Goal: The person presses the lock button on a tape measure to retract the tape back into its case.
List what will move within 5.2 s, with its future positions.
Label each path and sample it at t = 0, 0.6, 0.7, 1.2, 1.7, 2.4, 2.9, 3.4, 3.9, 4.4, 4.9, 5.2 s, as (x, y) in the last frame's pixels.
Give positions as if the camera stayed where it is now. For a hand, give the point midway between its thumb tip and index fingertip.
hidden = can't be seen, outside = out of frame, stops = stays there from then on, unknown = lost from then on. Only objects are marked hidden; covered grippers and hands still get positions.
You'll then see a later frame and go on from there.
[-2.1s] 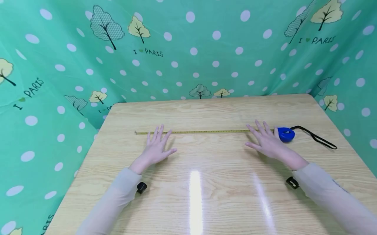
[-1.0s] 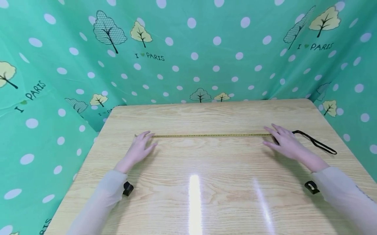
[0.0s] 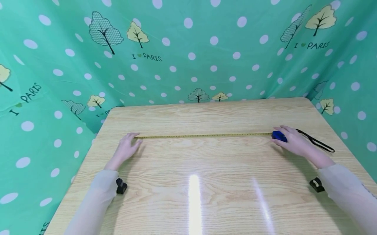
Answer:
blue tape measure: (280, 136) (280, 137) (280, 137) (280, 138) (280, 138) (283, 136) (284, 137) (287, 138) (287, 139) (289, 139) (276, 137) (275, 138)
left hand: (137, 137) (134, 137) (135, 137) (135, 138) (136, 140) (134, 139) (129, 138) (130, 141) (130, 140) (131, 139) (141, 138) (141, 138)
right hand: (274, 134) (275, 136) (275, 136) (277, 138) (277, 140) (280, 137) (281, 139) (282, 143) (283, 146) (284, 146) (272, 144) (271, 139)

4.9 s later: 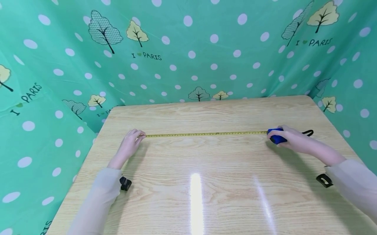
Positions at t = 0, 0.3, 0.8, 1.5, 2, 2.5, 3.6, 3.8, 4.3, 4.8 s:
blue tape measure: (277, 136) (276, 137) (275, 137) (273, 138) (272, 137) (270, 137) (264, 138) (263, 138) (261, 139) (259, 140)
left hand: (142, 137) (142, 137) (144, 137) (151, 138) (151, 137) (154, 137) (161, 138) (162, 138) (164, 138) (169, 140)
right hand: (273, 143) (272, 138) (272, 138) (269, 139) (268, 139) (266, 139) (260, 140) (259, 140) (257, 141) (255, 142)

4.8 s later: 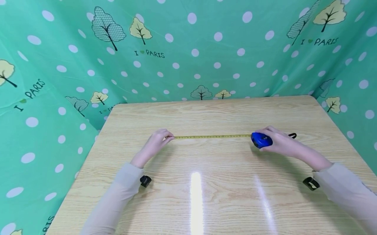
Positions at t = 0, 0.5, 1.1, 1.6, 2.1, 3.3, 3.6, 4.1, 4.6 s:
blue tape measure: (262, 140) (260, 141) (258, 141) (255, 142) (252, 141) (244, 145) (243, 146) (240, 147) (238, 147)
left hand: (171, 139) (175, 138) (178, 139) (184, 140) (187, 141) (194, 145) (196, 147) stops
right hand: (257, 142) (257, 143) (254, 143) (251, 143) (248, 144) (240, 146) (238, 147) (235, 148) (232, 148)

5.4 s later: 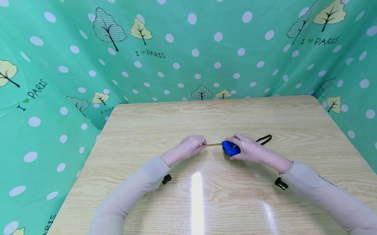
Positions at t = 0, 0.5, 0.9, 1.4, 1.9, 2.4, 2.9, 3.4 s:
blue tape measure: (231, 148) (229, 149) (227, 149) (224, 151) (234, 149) (239, 148) (242, 148) (243, 147)
left hand: (205, 147) (207, 148) (209, 147) (208, 145) (201, 144) (196, 147) (192, 145) (187, 144)
right hand: (226, 150) (224, 151) (223, 151) (221, 152) (229, 151) (235, 150) stops

